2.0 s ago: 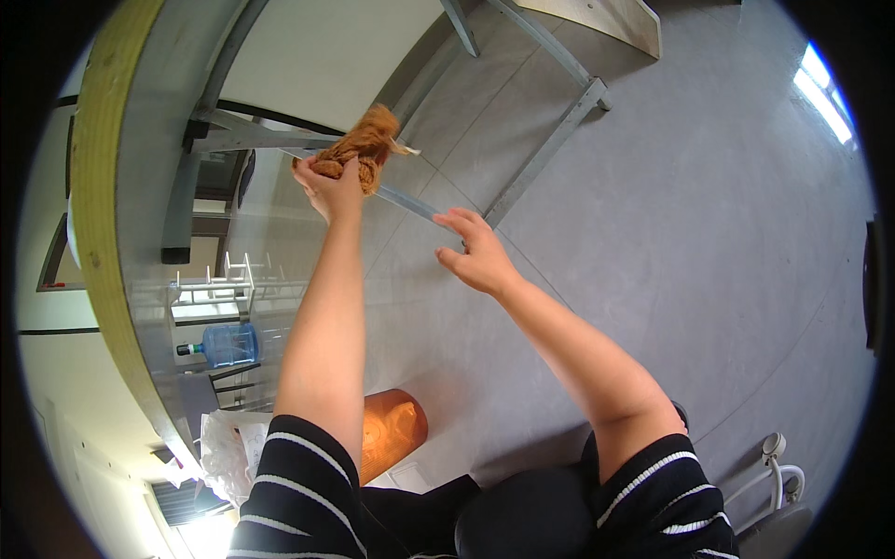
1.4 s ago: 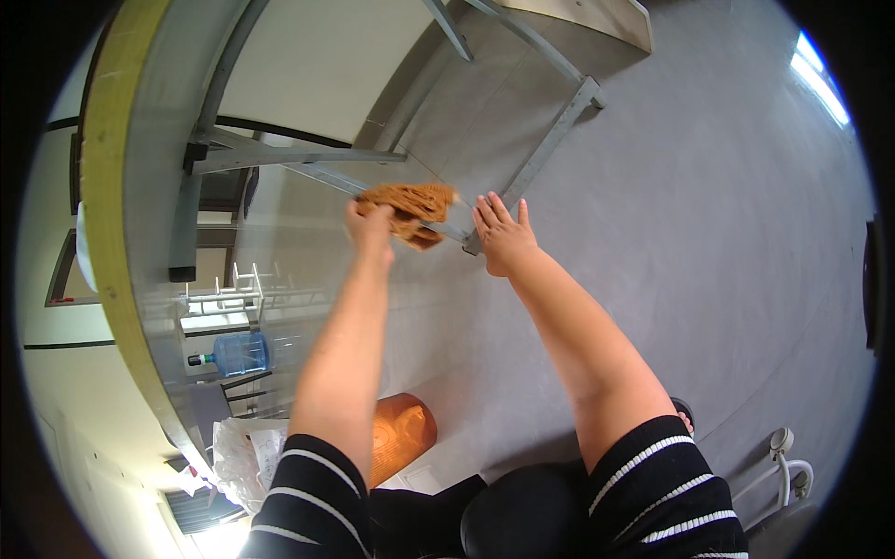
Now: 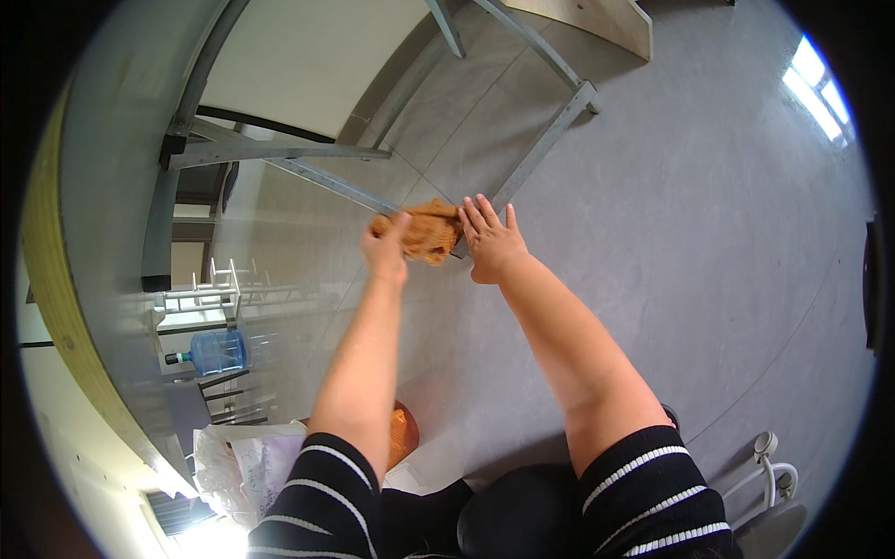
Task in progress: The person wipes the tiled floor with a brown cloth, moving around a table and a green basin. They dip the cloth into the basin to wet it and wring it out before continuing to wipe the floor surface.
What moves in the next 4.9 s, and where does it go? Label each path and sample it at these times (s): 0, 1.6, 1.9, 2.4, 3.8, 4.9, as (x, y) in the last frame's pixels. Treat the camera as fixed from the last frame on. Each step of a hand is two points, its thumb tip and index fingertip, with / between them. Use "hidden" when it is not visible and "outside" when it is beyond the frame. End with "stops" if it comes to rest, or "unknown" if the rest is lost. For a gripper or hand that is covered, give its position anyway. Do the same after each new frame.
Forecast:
brown cloth: (425, 231) (350, 190) (368, 196) (367, 193) (568, 127) (491, 216)
left hand: (405, 215)/(390, 210) (318, 164)/(293, 168) (342, 181)/(332, 184) (317, 164)/(306, 166) (465, 249)/(443, 208) (455, 259)/(461, 227)
right hand: (485, 263)/(466, 211) (487, 263)/(469, 210) (485, 266)/(466, 214) (484, 264)/(466, 211) (561, 139)/(587, 111) (481, 218)/(493, 212)

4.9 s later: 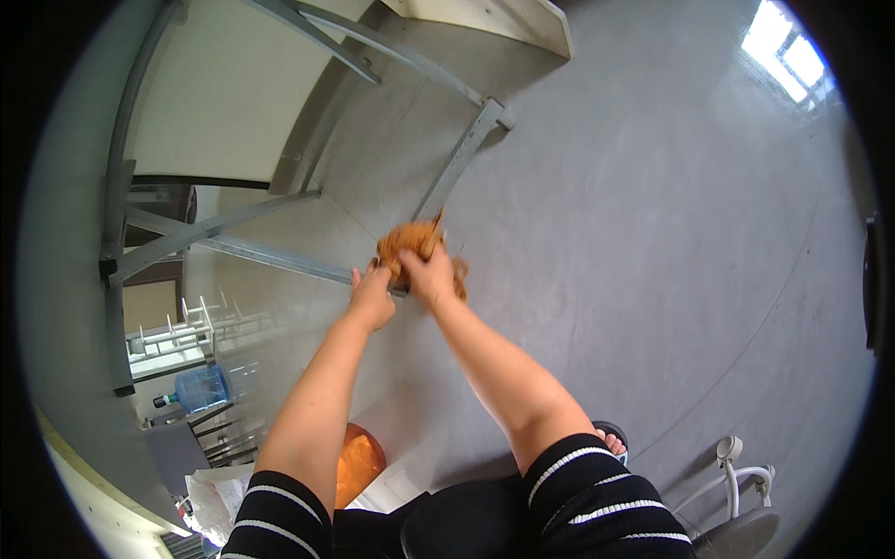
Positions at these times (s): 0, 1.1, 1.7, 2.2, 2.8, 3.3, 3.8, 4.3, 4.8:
brown cloth: (414, 249) (374, 329) (316, 60) (462, 93) (479, 99) (478, 134) (425, 226) (530, 255) (543, 182)
left hand: (384, 296)/(388, 262) (360, 313)/(357, 305) (293, 22)/(285, 34) (468, 111)/(462, 88) (482, 121)/(477, 103) (474, 160)/(480, 138) (418, 247)/(428, 228) (535, 274)/(526, 248) (426, 322)/(413, 314)
right hand: (402, 254)/(418, 243) (387, 347)/(387, 292) (527, 250)/(546, 209) (509, 266)/(531, 224) unknown

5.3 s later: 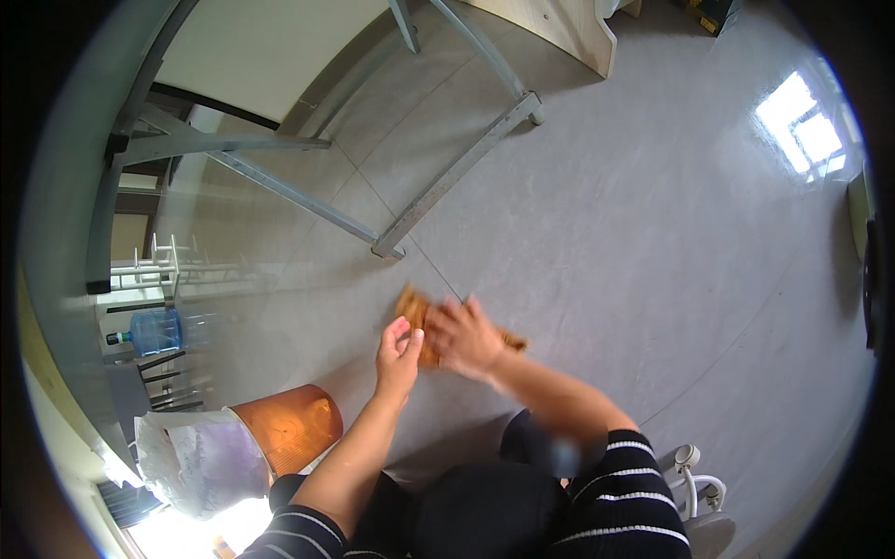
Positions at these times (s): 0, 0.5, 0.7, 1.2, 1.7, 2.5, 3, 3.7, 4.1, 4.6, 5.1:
brown cloth: (431, 324) (609, 202) (659, 146) (436, 241) (532, 288) (433, 330) (378, 341) (409, 282) (374, 381) (363, 216) (323, 318)
orange waste bin with paper bag: (280, 430) (280, 430) (280, 430) (280, 430) (280, 430) (280, 430) (280, 430) (282, 403) (253, 417) stops
left hand: (417, 332)/(403, 317) (370, 337)/(359, 324) (390, 343)/(379, 333) (437, 351)/(420, 330) (391, 341)/(378, 329) (323, 439)/(318, 408) (283, 502)/(302, 490) (247, 494)/(252, 489) (321, 457)/(324, 454) (361, 391)/(329, 344) (364, 393)/(339, 345)
right hand: (440, 356)/(429, 328) (625, 201)/(623, 190) (638, 170)/(661, 148) (442, 268)/(430, 248) (565, 294)/(546, 283) (437, 326)/(422, 302) (393, 358)/(378, 343) (421, 295)/(410, 264) (388, 397)/(374, 382) (360, 241)/(364, 210) (335, 339)/(326, 329)

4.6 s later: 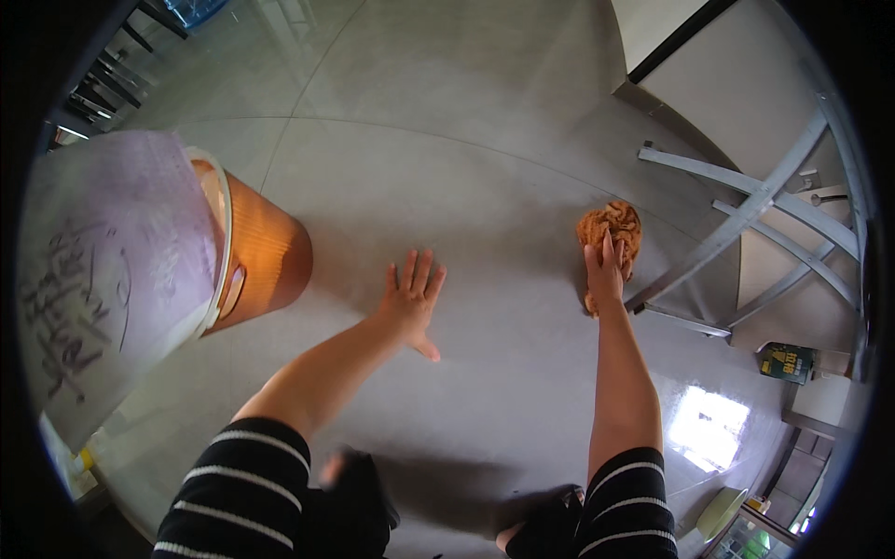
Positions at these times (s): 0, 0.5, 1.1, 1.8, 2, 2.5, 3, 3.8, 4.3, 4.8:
brown cloth: (610, 238) (469, 243) (459, 217) (631, 182) (507, 173) (555, 96) (547, 156) (610, 149) (364, 130) (361, 279)
left hand: (431, 354)/(438, 269) (430, 358)/(436, 275) (427, 364)/(430, 281) (430, 321)/(413, 236) (426, 321)/(407, 237) (428, 319)/(415, 239) (428, 320)/(414, 241) (432, 320)/(419, 241) (429, 320)/(422, 239) (436, 374)/(449, 360)
right hand: (585, 245)/(607, 231) (459, 276)/(460, 256) (448, 234)/(441, 214) (613, 190)/(626, 170) (502, 207)/(492, 182) (546, 122)/(542, 95) (566, 190)/(558, 160) (595, 160)/(605, 137) (388, 149)/(361, 144) (390, 297)/(370, 303)

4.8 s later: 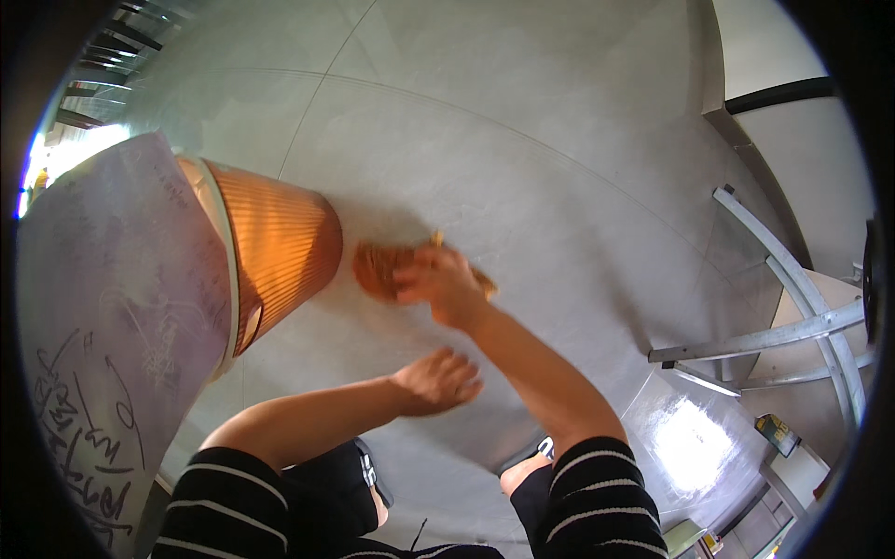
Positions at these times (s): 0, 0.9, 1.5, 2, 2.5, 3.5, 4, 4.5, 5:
brown cloth: (399, 270) (465, 346) (655, 265) (512, 440) (461, 432) (543, 476) (658, 451) (613, 484) (620, 490)
left hand: (461, 390)/(478, 382) (354, 335)/(368, 298) (349, 341)/(363, 285) (363, 344)/(369, 301) (400, 398)/(414, 363) (424, 421)/(449, 386) (570, 460)/(599, 433) (592, 450)/(620, 420) (592, 463)/(630, 423)
right hand: (428, 293)/(405, 298) (484, 374)/(466, 361) (647, 302)/(651, 264) (541, 434)/(529, 425) (476, 451)/(463, 438) (557, 490)/(564, 474) (635, 461)/(653, 451) (609, 490)/(618, 486) (598, 498)/(614, 491)

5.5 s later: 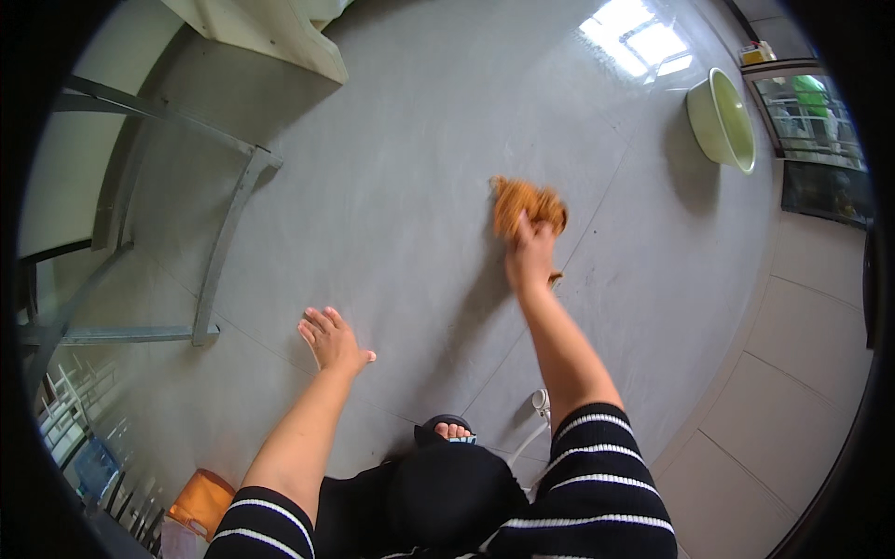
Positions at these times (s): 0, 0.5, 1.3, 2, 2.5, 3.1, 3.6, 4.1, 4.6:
brown cloth: (527, 210) (512, 241) (516, 128) (566, 115) (507, 309) (476, 288) (403, 41) (394, 114) (335, 156)
left hand: (369, 355)/(324, 307) (372, 353)/(328, 304) (364, 362)/(314, 315) (451, 319)/(386, 291) (452, 316)/(384, 286) (450, 317)/(386, 288) (429, 284)/(355, 236) (426, 280)/(352, 232) (423, 342)/(368, 317)
right hand: (515, 240)/(521, 213) (498, 263)/(504, 248) (525, 132)/(529, 135) (563, 132)/(572, 116) (530, 308)/(518, 313) (496, 298)/(481, 298) (423, 47)/(405, 34) (435, 134)/(401, 128) (348, 141)/(320, 131)

